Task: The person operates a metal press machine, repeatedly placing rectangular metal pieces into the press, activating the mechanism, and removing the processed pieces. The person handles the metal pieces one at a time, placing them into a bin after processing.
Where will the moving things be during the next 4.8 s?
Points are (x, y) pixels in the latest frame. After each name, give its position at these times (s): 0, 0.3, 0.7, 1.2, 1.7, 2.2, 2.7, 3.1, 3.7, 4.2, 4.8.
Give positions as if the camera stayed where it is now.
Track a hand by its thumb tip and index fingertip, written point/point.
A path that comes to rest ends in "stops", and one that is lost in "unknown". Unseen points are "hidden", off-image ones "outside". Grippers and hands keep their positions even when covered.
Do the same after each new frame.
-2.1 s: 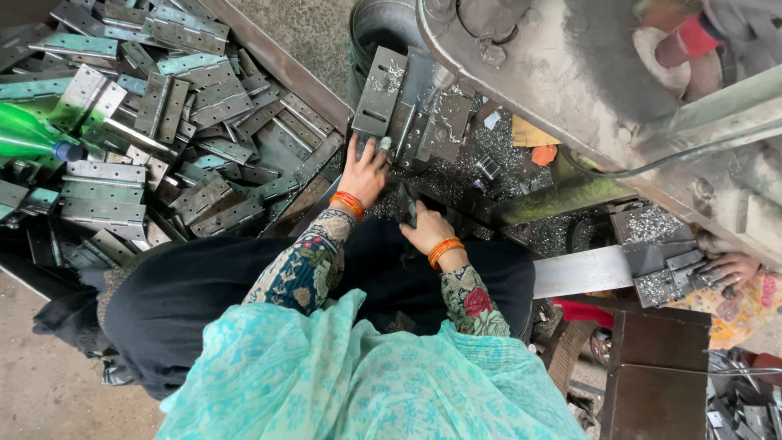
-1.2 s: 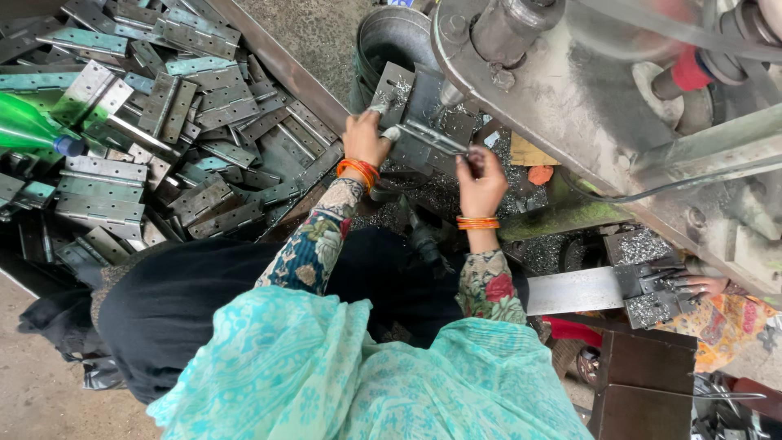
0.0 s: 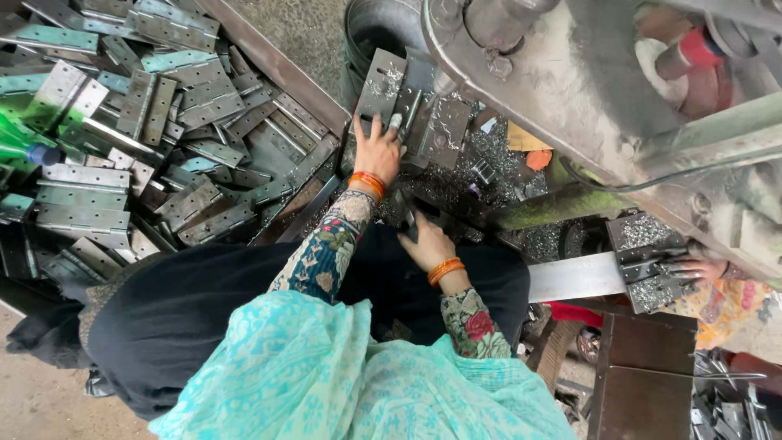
metal press lever handle: (408, 218) (396, 236) (405, 226) (410, 214) (404, 227) (404, 222) (402, 206) (400, 206) (401, 201) (402, 205) (402, 208)
steel hinge: (412, 117) (411, 111) (417, 103) (422, 91) (426, 89) (417, 80) stops
steel hinge: (286, 138) (286, 138) (286, 138) (286, 138) (286, 138) (286, 138) (279, 137) (267, 142) (278, 133) (280, 139) (268, 128)
left hand: (400, 152)/(395, 145) (398, 147)/(397, 140) (407, 135)/(406, 128) (409, 134)/(405, 127) (414, 123)/(410, 112) (353, 145)/(345, 132) (315, 163)/(308, 154) (293, 162)/(282, 164) (287, 152)/(261, 135) (292, 163)/(272, 149) (263, 143)/(246, 132)
right hand: (400, 244)/(417, 217) (389, 258)/(409, 231) (398, 249)/(413, 220) (406, 239)/(419, 218) (395, 251)/(414, 224) (398, 243)/(416, 213) (403, 224)/(415, 201) (403, 226)/(414, 202) (405, 224)/(413, 200) (401, 226)/(411, 201) (399, 231)/(410, 203)

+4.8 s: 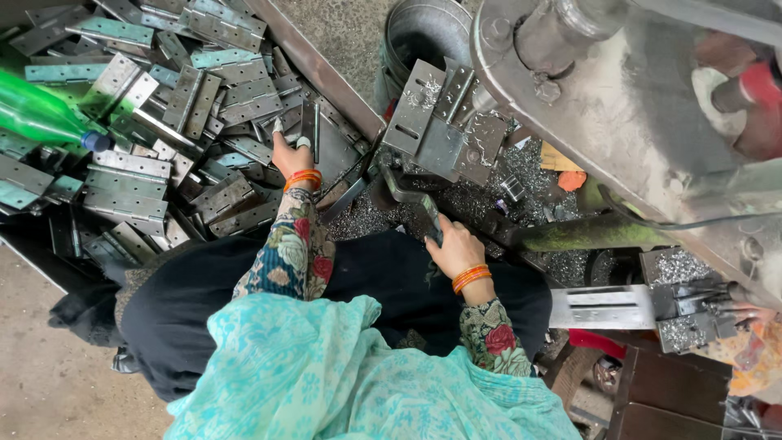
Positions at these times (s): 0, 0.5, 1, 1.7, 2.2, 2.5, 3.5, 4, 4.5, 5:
metal press lever handle: (431, 218) (433, 213) (432, 214) (428, 229) (430, 223) (420, 246) (426, 227) (425, 223) stops
steel hinge: (308, 127) (434, 142) (444, 132) (442, 122) (451, 106) (455, 108) (455, 88) (431, 141) (432, 161) (439, 149)
left hand: (300, 140)/(285, 129) (416, 152)/(410, 133) (418, 164)/(423, 154) (427, 153)/(424, 149) (430, 144)/(433, 134) (441, 146)/(440, 138) (436, 133)/(435, 123) (404, 181)/(406, 170) (412, 171)/(411, 159) (418, 157)/(421, 127)
right hand: (426, 240)/(439, 213) (426, 235)/(439, 212) (424, 241)/(444, 210) (419, 248)/(436, 223) (420, 245)/(438, 220) (409, 266)/(432, 238) (416, 251)/(434, 228) (415, 245)/(434, 220) (443, 202)/(458, 179) (441, 185)/(443, 166)

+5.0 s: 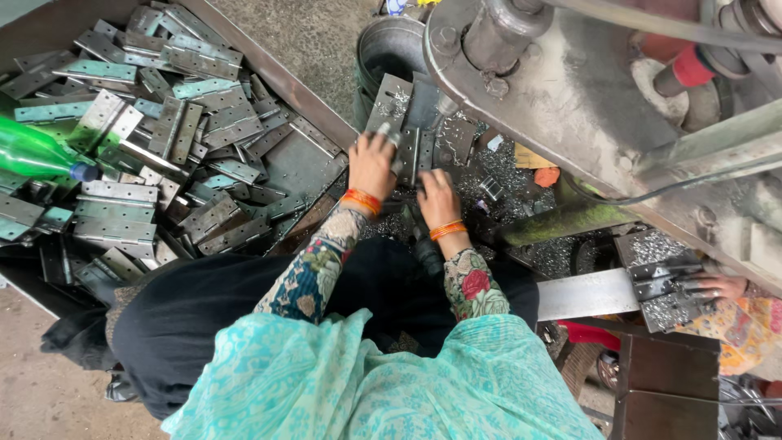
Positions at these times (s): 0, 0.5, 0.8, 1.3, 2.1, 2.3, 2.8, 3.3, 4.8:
metal press lever handle: (413, 222) (410, 239) (411, 241) (410, 236) (415, 232) (408, 244) (418, 233) (411, 249) (404, 216)
steel hinge: (415, 155) (413, 141) (418, 142) (419, 123) (425, 122) (426, 120) (430, 116) (436, 104) (432, 98)
steel hinge: (315, 137) (315, 137) (315, 137) (315, 137) (315, 137) (315, 137) (315, 137) (315, 137) (284, 150)
left hand: (396, 164)/(396, 136) (396, 175)/(399, 164) (404, 172)/(402, 160) (411, 157)/(406, 147) (413, 158)/(411, 152) (416, 155)/(412, 149) (413, 157)/(414, 144) (418, 142)/(417, 132) (301, 171)/(285, 157)
right hand: (420, 189)/(420, 171) (399, 267)/(420, 234) (405, 261)/(424, 230) (404, 261)/(421, 233) (409, 256)/(423, 233) (402, 261)/(418, 237) (409, 251)/(424, 227) (401, 270)/(420, 241) (405, 237)/(418, 210)

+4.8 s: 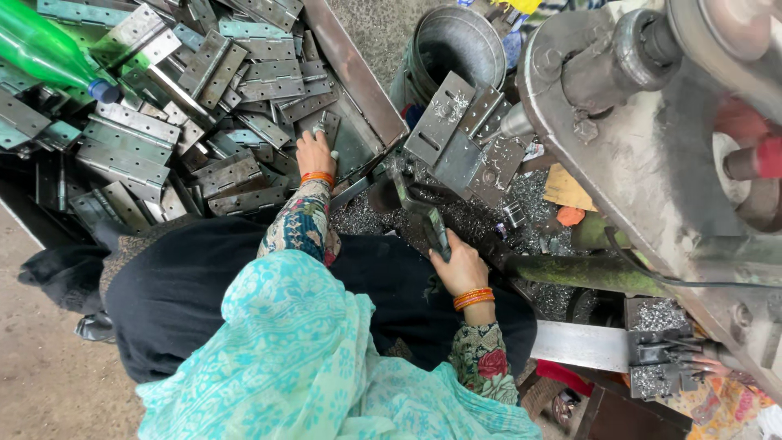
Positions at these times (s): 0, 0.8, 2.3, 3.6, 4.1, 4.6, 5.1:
metal press lever handle: (437, 232) (438, 230) hidden hidden (449, 249) (453, 251) (442, 268)
steel hinge: (324, 130) (316, 132) (517, 306) (498, 254) (487, 187) (501, 167) (504, 168)
left hand: (331, 153)/(319, 135) (315, 144)/(294, 122) (492, 275)/(479, 239) (464, 218)/(464, 186) (451, 211)/(444, 190) (456, 191)/(459, 180) (460, 195)/(460, 185)
right hand: (431, 252)/(449, 227) (431, 252)/(446, 229) (503, 308)/(499, 284) (501, 261)/(494, 239) (474, 209)/(468, 193) (441, 276)/(470, 243) (434, 288)/(459, 260)

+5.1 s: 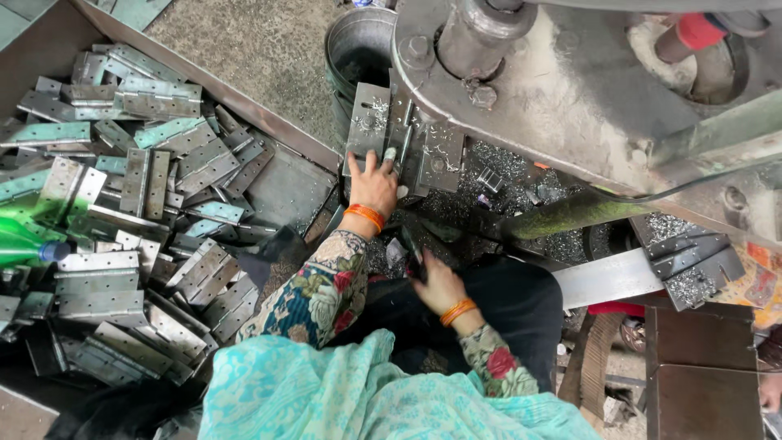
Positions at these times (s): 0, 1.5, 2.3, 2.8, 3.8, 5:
metal press lever handle: (413, 254) (410, 257) (411, 238) (415, 240) stops
steel hinge: (406, 144) (402, 112) (392, 157) (400, 177) (402, 150) (400, 139)
left hand: (392, 182)/(390, 172) (397, 154)/(391, 145) (391, 205)/(384, 193) (391, 195)/(386, 184) (404, 198)/(394, 174) (397, 177)/(391, 170)
right hand: (412, 276)/(425, 239) (409, 283)/(422, 248) (411, 263)/(421, 229) (430, 232)/(438, 208) (421, 250)/(429, 217) (421, 268)/(430, 240)

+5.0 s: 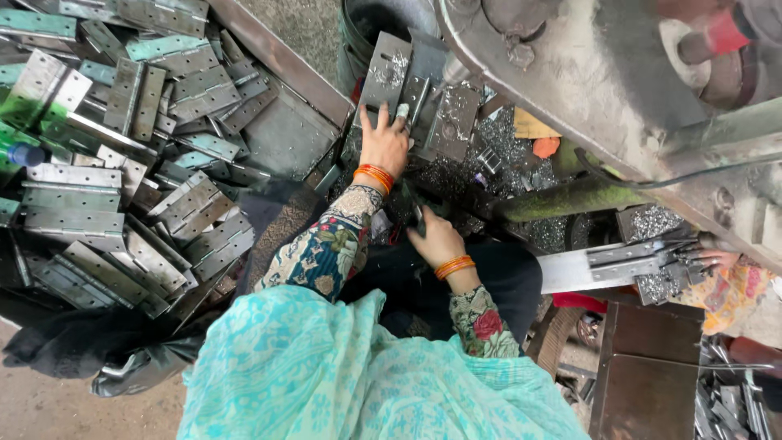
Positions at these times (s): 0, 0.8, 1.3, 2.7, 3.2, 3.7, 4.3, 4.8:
metal press lever handle: (415, 211) (407, 236) (416, 223) (410, 201) (410, 207) stops
steel hinge: (418, 105) (431, 90) (431, 80) (423, 62) stops
steel hinge: hidden hidden hidden (199, 162) (301, 119) (410, 128) (413, 105) (413, 101)
left hand: (408, 142)/(402, 135) (424, 126)/(417, 122) (421, 128)/(415, 117) (215, 193)/(204, 167) (291, 137)/(304, 117) (381, 163)/(397, 142) (398, 160)/(407, 149) (399, 166)/(412, 151)
right hand: (411, 238)/(424, 213) (398, 253)/(417, 225) (411, 242)/(425, 214) (407, 223)/(420, 198) (407, 228)/(418, 205) stops

